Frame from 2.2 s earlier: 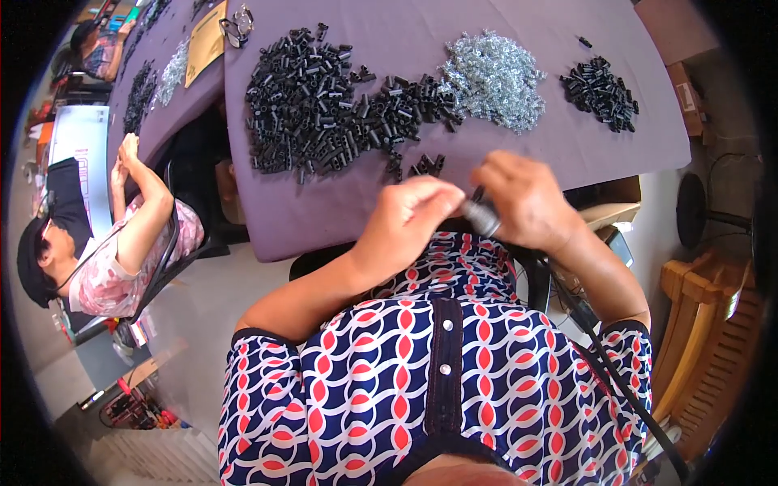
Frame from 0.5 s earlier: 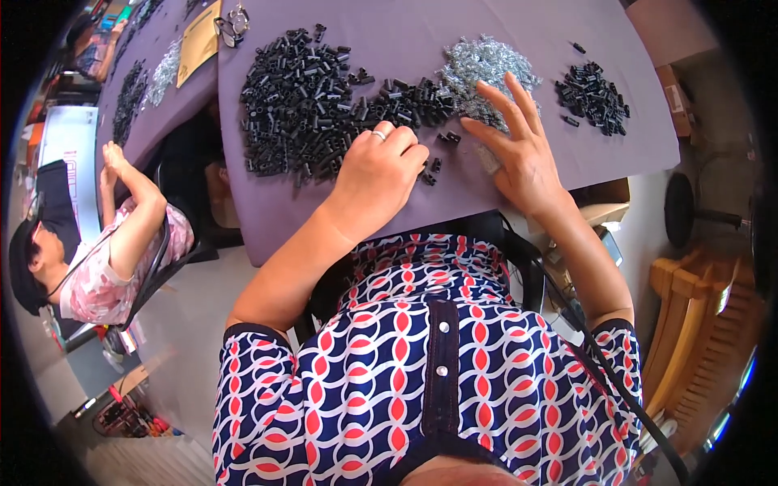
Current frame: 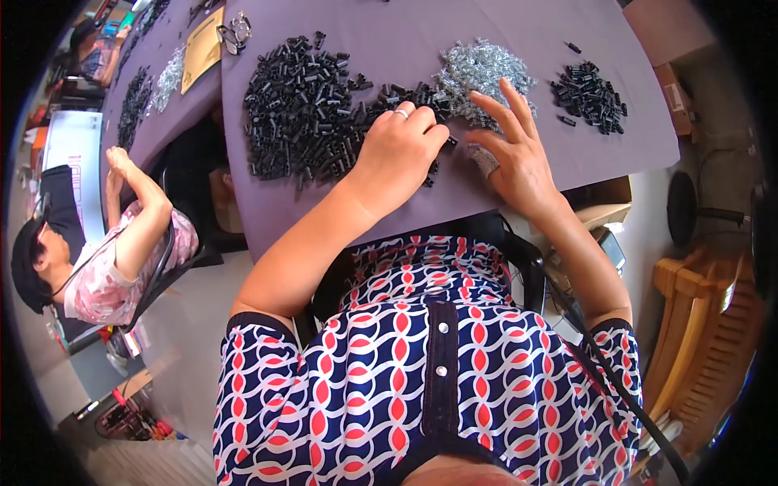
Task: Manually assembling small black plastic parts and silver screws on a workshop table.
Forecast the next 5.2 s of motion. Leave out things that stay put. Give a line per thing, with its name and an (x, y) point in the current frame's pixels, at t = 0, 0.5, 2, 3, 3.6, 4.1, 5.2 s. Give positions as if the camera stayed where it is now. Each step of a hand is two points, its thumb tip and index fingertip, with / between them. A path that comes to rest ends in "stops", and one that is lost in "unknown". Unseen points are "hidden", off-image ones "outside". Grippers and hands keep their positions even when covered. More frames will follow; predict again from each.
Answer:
black plastic clip: (450, 143) (451, 143) (449, 240) (443, 186) (446, 201) (454, 181) (517, 145)
left hand: (430, 146)/(436, 137) (431, 149)/(435, 141) (435, 238)/(444, 228) (434, 193)/(439, 184) (435, 199)/(444, 198) (441, 188)/(446, 181) (423, 185)/(424, 166)
right hand: (500, 152)/(478, 139) (500, 155)/(481, 143) (454, 233)/(445, 212) (458, 191)/(454, 181) (479, 205)/(462, 199) (478, 203)/(453, 156) (507, 150)/(515, 115)

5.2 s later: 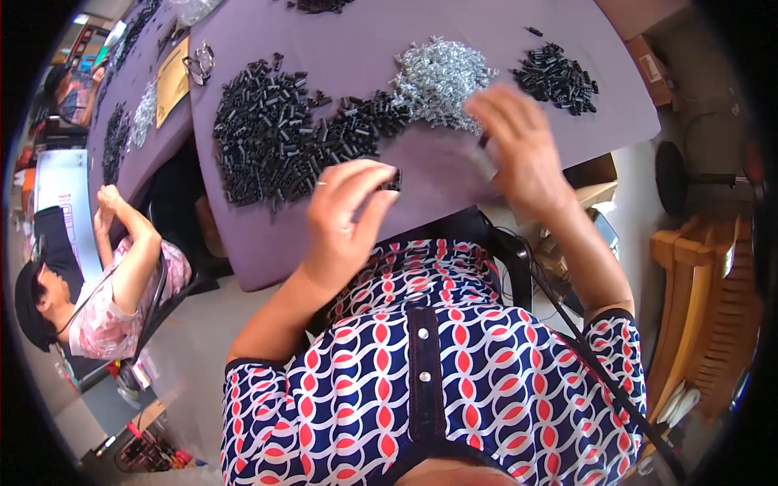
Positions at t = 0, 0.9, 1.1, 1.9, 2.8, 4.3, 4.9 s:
black plastic clip: hidden (385, 167) (383, 168) (389, 186) (405, 190) (407, 189) (418, 216)
left hand: (390, 194)/(388, 174) (376, 171)/(378, 163) (375, 173)/(376, 166) (379, 191)/(387, 179) (392, 194)/(401, 184) (393, 192)/(397, 178) (408, 220)/(415, 213)
right hand: (474, 147)/(477, 110) (464, 150)/(456, 114) (456, 171)/(443, 136) (455, 137)/(426, 124) (429, 193)/(426, 182) (425, 195)/(422, 186) (426, 227)/(425, 213)

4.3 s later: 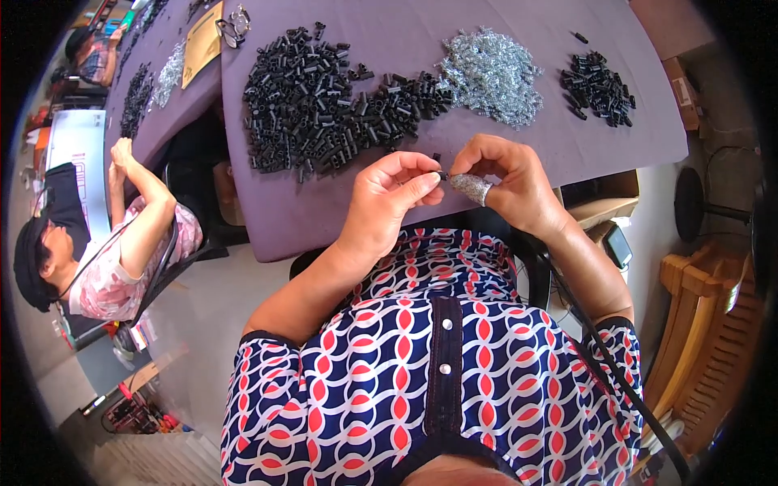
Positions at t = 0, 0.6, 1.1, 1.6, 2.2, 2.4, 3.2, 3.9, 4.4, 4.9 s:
black plastic clip: (442, 176) (451, 205) (436, 211) (403, 189) (433, 188) (437, 190) (441, 189) (452, 173) (463, 181) (468, 202)
left hand: (428, 178)/(433, 164) (440, 208)/(447, 202) (424, 213)/(432, 210) (394, 190)/(400, 188) (420, 190)/(426, 186) (426, 192)/(431, 188) (430, 193)/(435, 188) (437, 181)/(440, 174) (448, 184)/(466, 185) (451, 193)/(469, 196)
right hand: (460, 185)/(459, 175) (458, 217)/(459, 203) (447, 218)/(444, 204) (436, 170)/(428, 152) (457, 194)/(442, 180) (459, 194)/(448, 184) (462, 192)/(455, 181) (464, 200)/(450, 147) (458, 204)/(448, 168) (452, 219)/(447, 182)

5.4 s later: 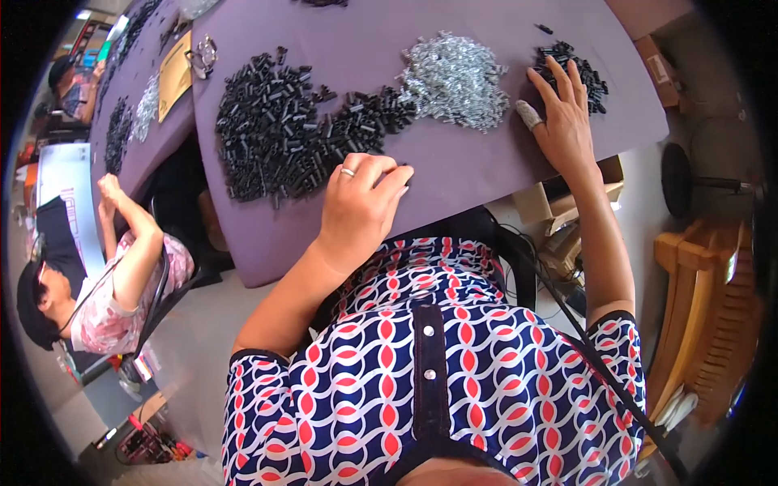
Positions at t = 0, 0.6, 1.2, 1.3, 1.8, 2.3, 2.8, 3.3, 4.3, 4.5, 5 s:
black plastic clip: hidden (408, 175) (385, 175) (377, 170) (386, 189) (375, 189) (374, 193) (370, 187) (371, 180) (366, 177) (380, 177)
left hand: (400, 188)/(407, 172) (404, 186)/(405, 172) (386, 184)/(382, 170) (375, 180)/(374, 172) (383, 198)/(385, 185) (369, 196)/(374, 188) (367, 201)/(371, 191) (366, 196)/(369, 183) (365, 186)/(372, 172) (359, 187)/(365, 173) (372, 186)/(379, 174)
right hand: (530, 107)/(533, 69) (539, 92)/(536, 61) (558, 44)/(550, 22) (555, 36)/(547, 15) (569, 53)/(563, 40) (497, 165)/(468, 138) (469, 155)/(431, 139) (437, 166)/(410, 139) (433, 164)/(401, 147) (397, 165)/(396, 160) (428, 170)/(406, 151)

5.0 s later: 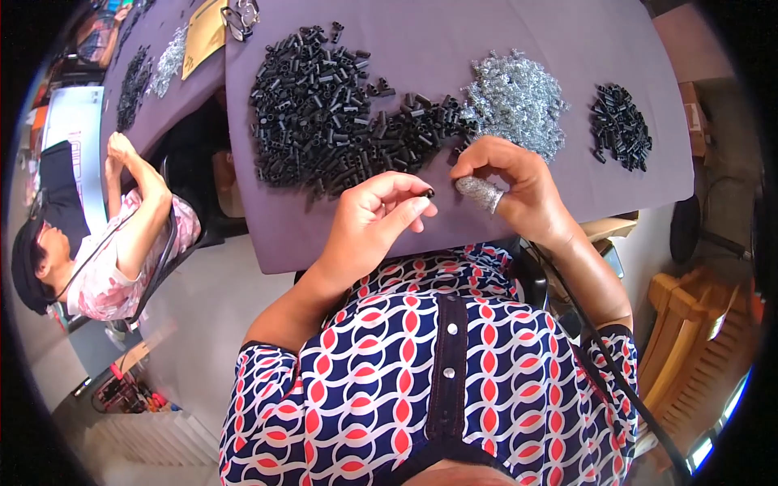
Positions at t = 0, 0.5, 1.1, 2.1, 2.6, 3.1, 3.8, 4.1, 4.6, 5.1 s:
black plastic clip: (428, 193) (452, 194) (455, 199) (458, 211) (451, 204) (443, 198) (452, 228) (454, 237) (452, 215) (454, 218)
left hand: (419, 201)/(427, 189) (444, 202)/(448, 190) (446, 205)/(451, 197) (455, 220)/(457, 208) (452, 260)/(459, 258) (433, 205)/(441, 203) (442, 220)/(448, 205) (445, 239)/(451, 233) (444, 219)/(448, 215) (449, 221)/(453, 218)
right hand: (476, 195)/(461, 174) (477, 200)/(472, 189) (476, 207)/(467, 191) (473, 224)/(472, 209) (478, 264)/(466, 253) (474, 217)/(457, 179) (460, 225)/(463, 210) (474, 255)/(472, 239) (521, 197)/(510, 175) (546, 194)/(541, 166)

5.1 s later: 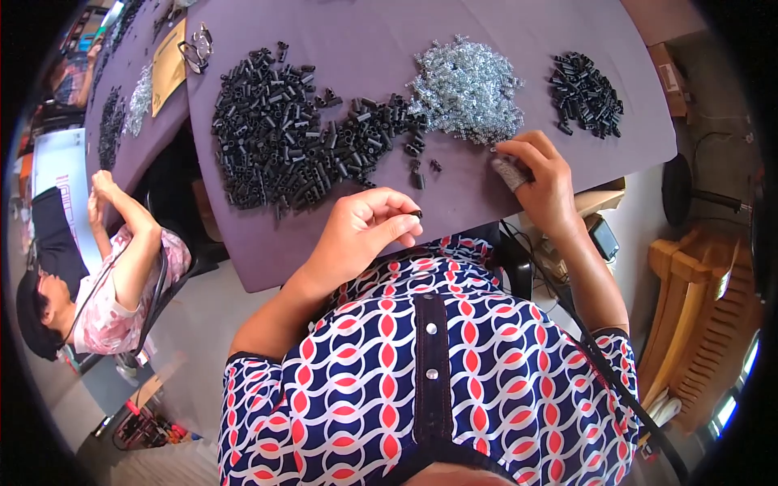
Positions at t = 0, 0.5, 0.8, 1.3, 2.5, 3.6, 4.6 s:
black plastic clip: (416, 215) (415, 203) (426, 203) (426, 213) (400, 205) (426, 212) (435, 204)
left hand: (411, 219)/(415, 215) (407, 207)/(415, 201) (417, 210)/(426, 200) (420, 221)/(426, 209) (392, 214)/(399, 205) unknown
right hand: (513, 176)/(501, 148) (505, 174)/(492, 155) (453, 211)/(446, 199) (449, 218)/(442, 207) (462, 175)/(443, 157) (455, 216)/(438, 208) (447, 226)/(423, 198)

